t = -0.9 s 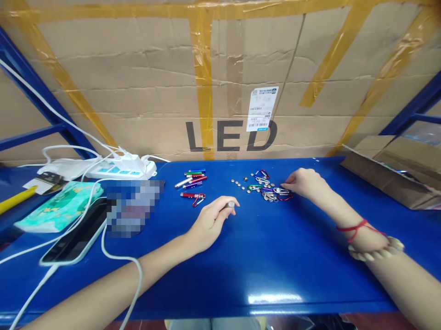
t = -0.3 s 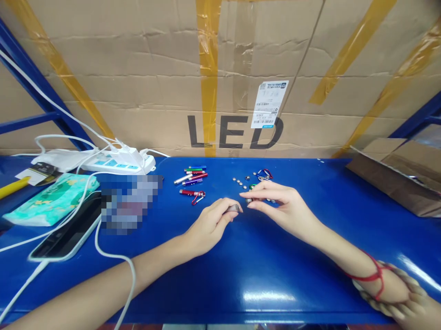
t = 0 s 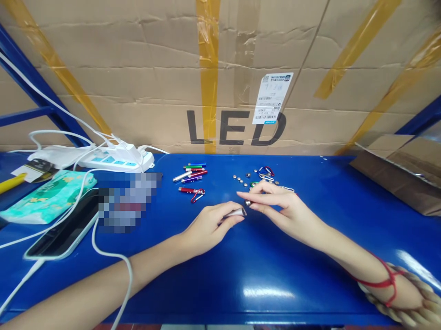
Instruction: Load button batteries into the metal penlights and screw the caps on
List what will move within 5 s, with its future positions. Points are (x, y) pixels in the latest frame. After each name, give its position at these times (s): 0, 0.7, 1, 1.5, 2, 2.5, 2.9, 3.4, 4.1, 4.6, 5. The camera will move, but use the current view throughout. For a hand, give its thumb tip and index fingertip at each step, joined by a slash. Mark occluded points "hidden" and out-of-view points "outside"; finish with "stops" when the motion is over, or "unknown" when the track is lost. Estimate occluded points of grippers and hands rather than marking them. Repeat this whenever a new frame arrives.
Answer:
silver metal penlight: (236, 212) (236, 211) (236, 213) (238, 218) (237, 220) (235, 213) (238, 215) (237, 222) (238, 225) (239, 219) (232, 211)
small silver button battery: (248, 203) (247, 209) (247, 212) (247, 216) (245, 218) (243, 212) (246, 215) (245, 221) hidden hidden hidden
left hand: (241, 215)/(246, 216) (238, 213)/(246, 213) (239, 215)/(245, 217) (238, 220)/(242, 226) (239, 221)/(243, 225) (237, 215)/(247, 212) (239, 217)/(248, 216) (238, 223)/(242, 230) (239, 224)/(242, 232) (240, 220)/(246, 228) (235, 213)/(237, 214)
right hand: (253, 204)/(234, 196) (250, 207)/(249, 208) (247, 212)/(250, 213) (246, 215)/(250, 217) (244, 222)/(249, 221) (242, 216)/(247, 214) (252, 214)/(249, 216) (250, 219)/(248, 222) (248, 223)/(251, 231) (241, 218)/(254, 236) (278, 177)/(289, 190)

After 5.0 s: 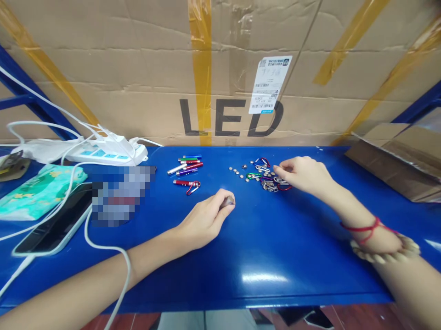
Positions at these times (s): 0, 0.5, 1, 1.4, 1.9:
small silver button battery: hidden hidden (269, 187) (264, 187) (250, 193)
left hand: (230, 204)/(233, 205) (234, 208)/(236, 210) (233, 208)/(235, 208) (234, 208)/(235, 209) (237, 204)/(242, 202)
right hand: (274, 167)/(285, 180) (271, 176)/(277, 183) (273, 189)/(272, 186) (267, 185)/(261, 183) (255, 193)/(245, 192)

